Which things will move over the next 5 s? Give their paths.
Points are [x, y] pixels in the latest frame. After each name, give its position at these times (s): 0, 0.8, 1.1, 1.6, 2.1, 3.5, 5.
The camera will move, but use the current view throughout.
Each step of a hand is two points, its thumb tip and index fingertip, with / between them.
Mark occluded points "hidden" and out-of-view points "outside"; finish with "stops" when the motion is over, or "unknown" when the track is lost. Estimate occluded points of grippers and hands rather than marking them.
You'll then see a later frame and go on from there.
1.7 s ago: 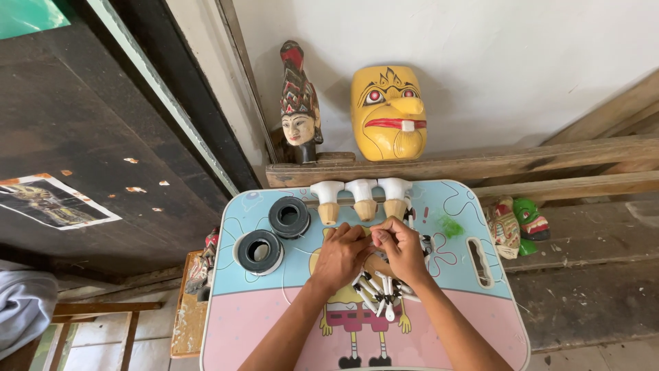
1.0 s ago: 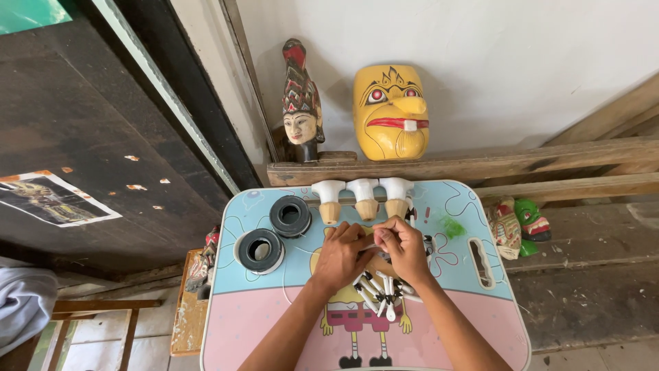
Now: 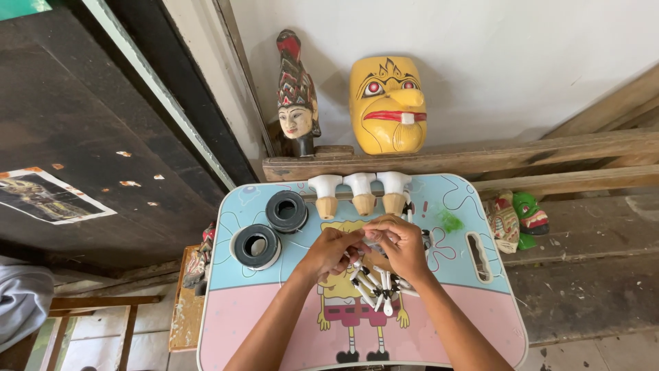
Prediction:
white jointed puppet arm with black bands: [357, 259] [356, 268] [360, 262] [367, 243] [365, 241] [360, 237] [353, 228]
left hand: [362, 233]/[369, 251] [369, 245]/[362, 256] [367, 243]/[365, 252] [366, 243]/[371, 245] [366, 240]/[370, 241] [359, 238]/[362, 240] [356, 237]/[362, 238]
right hand: [368, 230]/[363, 228] [366, 238]/[360, 234] [372, 231]/[369, 221] [372, 234]/[383, 230] [374, 234]/[366, 228] [372, 233]/[365, 219] [370, 235]/[361, 214]

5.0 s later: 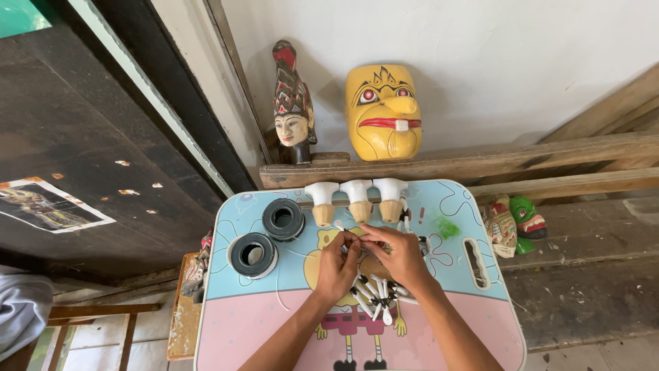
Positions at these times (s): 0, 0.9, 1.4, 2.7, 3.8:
left hand: [354, 244]/[359, 244] [357, 237]/[356, 235] [355, 236]/[351, 232] [356, 237]/[354, 236] [356, 238]/[354, 238]
right hand: [367, 242]/[357, 221] [366, 237]/[369, 228] [364, 236]/[368, 230] [365, 233]/[358, 231] [362, 238]/[355, 223]

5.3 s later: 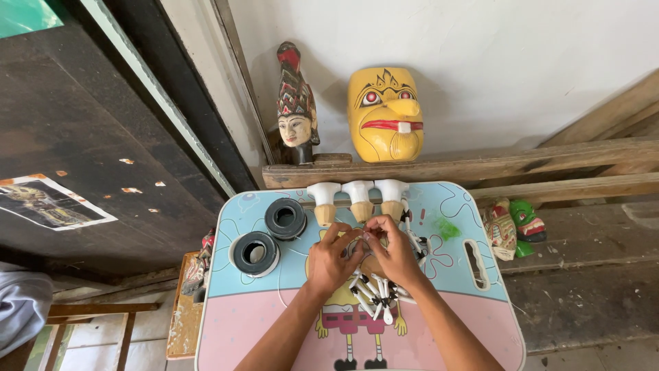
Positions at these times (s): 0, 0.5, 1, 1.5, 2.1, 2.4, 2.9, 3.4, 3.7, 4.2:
white jointed puppet arm with black bands: [359, 241] [359, 238] [352, 231] [354, 228] [354, 228] [353, 228] [353, 228] [352, 229] [361, 236] [367, 236]
left hand: [359, 242]/[360, 237] [358, 238]/[358, 238] [346, 236]/[345, 235] [341, 233]/[345, 233] [343, 234]/[349, 230] [337, 233]/[344, 229] [334, 232]/[341, 230] [332, 227]/[341, 225] [352, 236]/[354, 225] [368, 239]/[371, 231]
right hand: [367, 235]/[368, 227] [367, 235]/[369, 227] [365, 239]/[364, 230] [366, 242]/[360, 235] [364, 243]/[357, 240] [363, 244]/[357, 243] [363, 244]/[358, 244] [361, 242]/[357, 240] [371, 232]/[368, 228] [379, 225]/[377, 221]

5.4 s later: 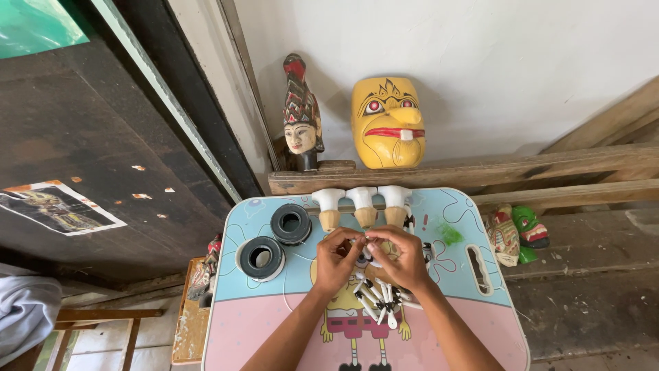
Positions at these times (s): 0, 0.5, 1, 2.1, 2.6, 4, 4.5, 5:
white jointed puppet arm with black bands: [368, 256] [362, 253] [357, 238] [351, 246] [342, 237] stops
black-handled scissors: hidden [401, 275] hidden [395, 271] [402, 264] [379, 263] stops
right hand: [369, 243]/[363, 232] [405, 224]/[399, 219] [378, 235]/[371, 230] [408, 281]/[389, 260] [405, 274]/[390, 247] [372, 284]/[363, 232] [372, 281]/[367, 230] [371, 283]/[366, 238]

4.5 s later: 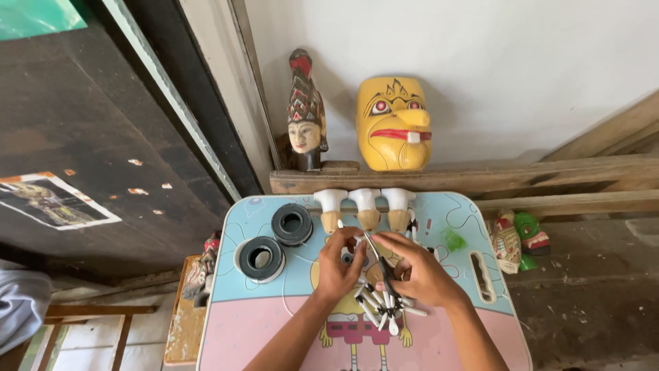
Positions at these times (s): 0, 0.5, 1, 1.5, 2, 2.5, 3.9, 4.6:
white jointed puppet arm with black bands: [350, 238] [349, 242] [347, 243] [346, 241] [342, 241] [350, 253] [358, 242] [338, 237]
black-handled scissors: [382, 263] [380, 267] [375, 264] [375, 262] [389, 260] [382, 280] [386, 284] [388, 265]
left hand: [363, 242]/[362, 236] [361, 240]/[362, 240] [357, 239]/[360, 242] [356, 238]/[360, 241] [351, 237]/[356, 239] [355, 241]/[357, 237] [357, 242]/[352, 226] [357, 250]/[360, 237]
right hand: [375, 287]/[371, 234] [374, 289]/[369, 242] [375, 282]/[369, 243] [375, 283]/[368, 245] [384, 279]/[380, 236] [387, 292]/[378, 277] [395, 288]/[387, 279] [388, 282]/[385, 262]

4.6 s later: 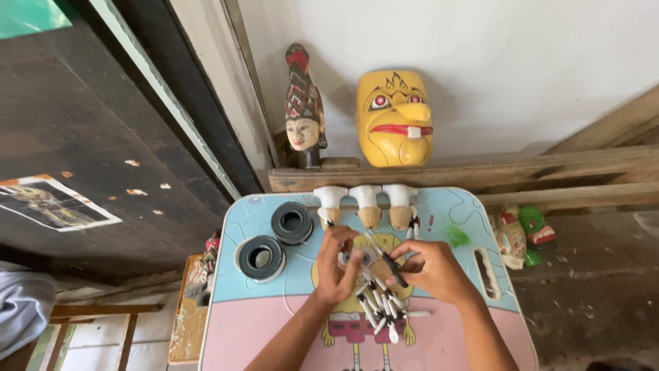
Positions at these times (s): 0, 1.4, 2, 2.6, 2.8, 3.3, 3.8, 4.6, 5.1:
white jointed puppet arm with black bands: [338, 235] [358, 243] [369, 237] [394, 230] [395, 228] [388, 230] stops
black-handled scissors: [389, 263] [398, 286] stops
left hand: [357, 248]/[360, 235] [369, 266]/[366, 231] [393, 289]/[376, 236] [376, 260]/[362, 221] [381, 252]/[385, 238] [379, 249]/[380, 244] [374, 248]/[374, 249] [385, 253]/[380, 242] [377, 244]/[379, 245]
right hand: [389, 280]/[386, 260] [389, 254]/[383, 244] [372, 259]/[370, 243] [389, 241]/[389, 236] [388, 237]/[388, 232] [386, 241]/[384, 233] [380, 245]/[377, 237] [384, 251]/[383, 229] [384, 252]/[381, 230]

